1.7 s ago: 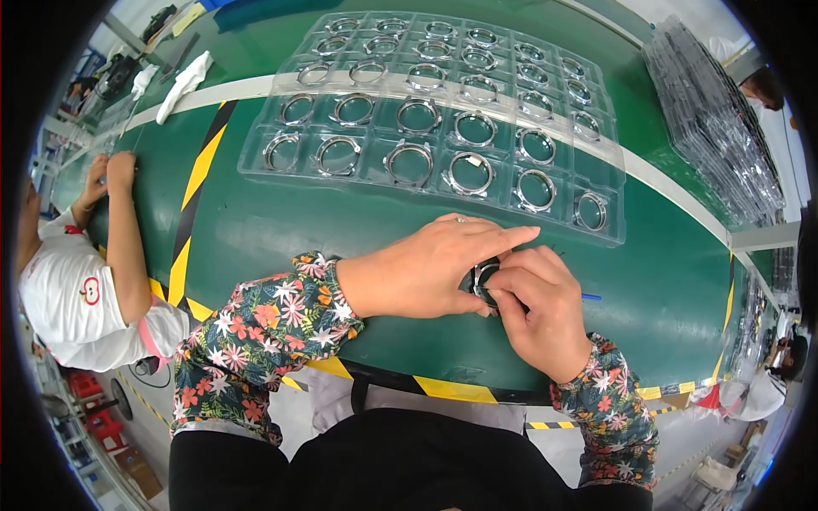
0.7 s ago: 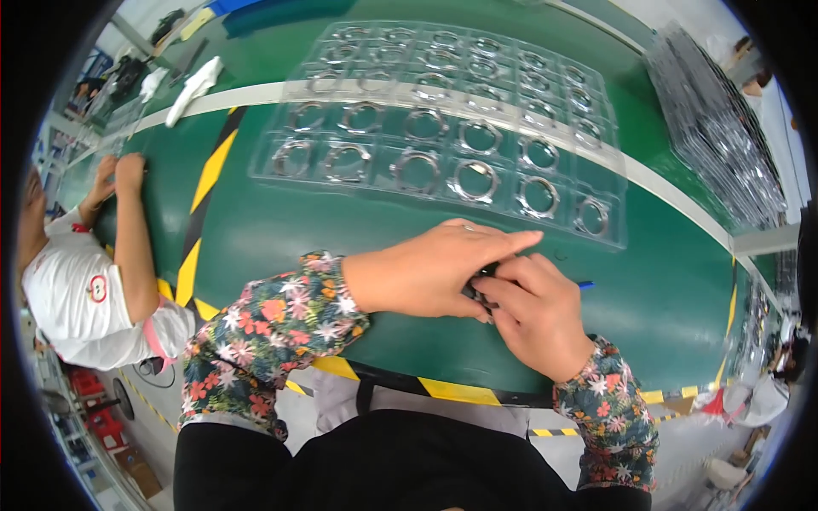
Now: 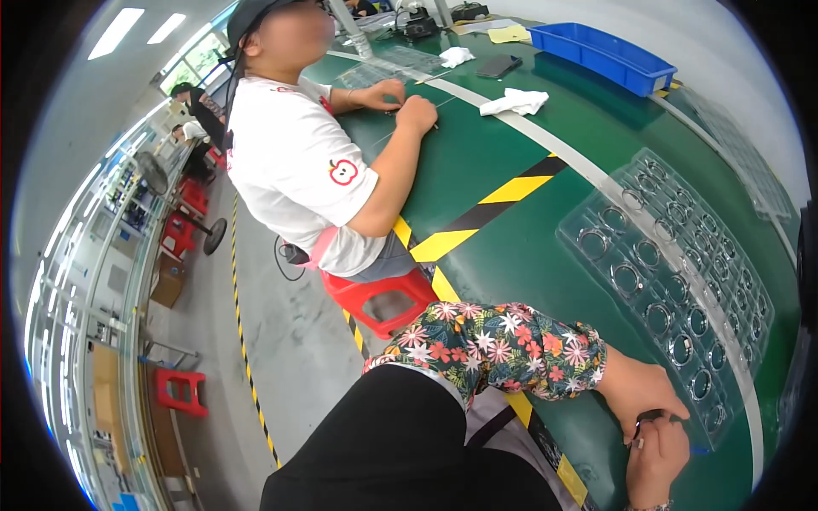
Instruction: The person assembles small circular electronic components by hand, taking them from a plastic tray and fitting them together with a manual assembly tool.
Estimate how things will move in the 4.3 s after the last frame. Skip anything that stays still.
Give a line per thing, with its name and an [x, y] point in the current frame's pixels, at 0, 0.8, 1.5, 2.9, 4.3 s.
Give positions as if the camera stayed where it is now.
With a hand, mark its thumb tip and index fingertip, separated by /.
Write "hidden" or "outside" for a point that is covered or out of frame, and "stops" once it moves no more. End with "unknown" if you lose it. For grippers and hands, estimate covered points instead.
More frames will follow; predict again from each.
silver metal watch case: [651, 423] [629, 422] [642, 425] [642, 424] [652, 431]
right hand: [646, 434]/[649, 425] [632, 436]/[637, 423] [644, 444]/[653, 435] [646, 432]/[653, 423] [688, 435]/[690, 431]

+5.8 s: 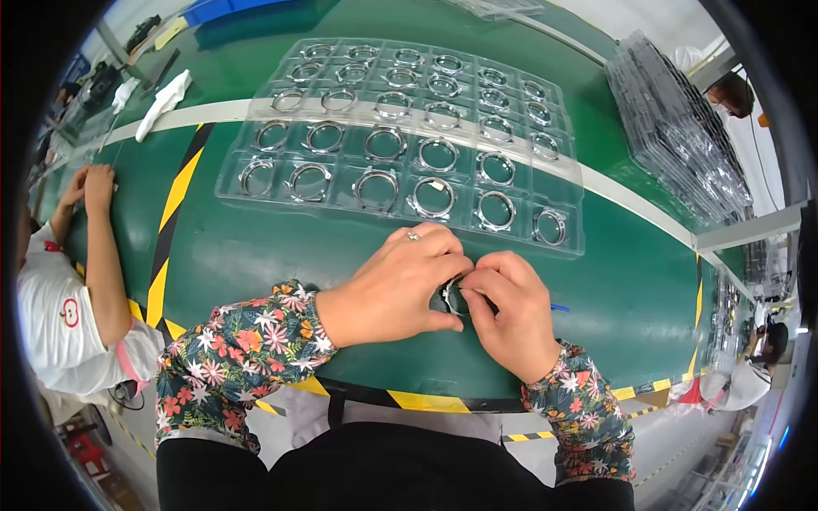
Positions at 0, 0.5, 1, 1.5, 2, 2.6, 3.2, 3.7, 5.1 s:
thin blue-handled assembly tool: [556, 307] [556, 305] [554, 302] [553, 305] [555, 305] [554, 304] [555, 301] [556, 304] [556, 274]
left hand: [454, 327]/[474, 274] [457, 324]/[471, 277] [459, 323]/[469, 279] [456, 324]/[470, 278] [455, 322]/[469, 277] [455, 325]/[469, 277] [450, 324]/[468, 278] [451, 325]/[471, 279] [464, 325]/[511, 236]
right hand: [476, 293]/[475, 286] [477, 293]/[476, 288] [477, 296]/[475, 292] [477, 294]/[475, 290] [477, 294]/[476, 289] [476, 295]/[474, 290] [477, 296]/[476, 294] [475, 295]/[474, 291] [478, 320]/[477, 300]

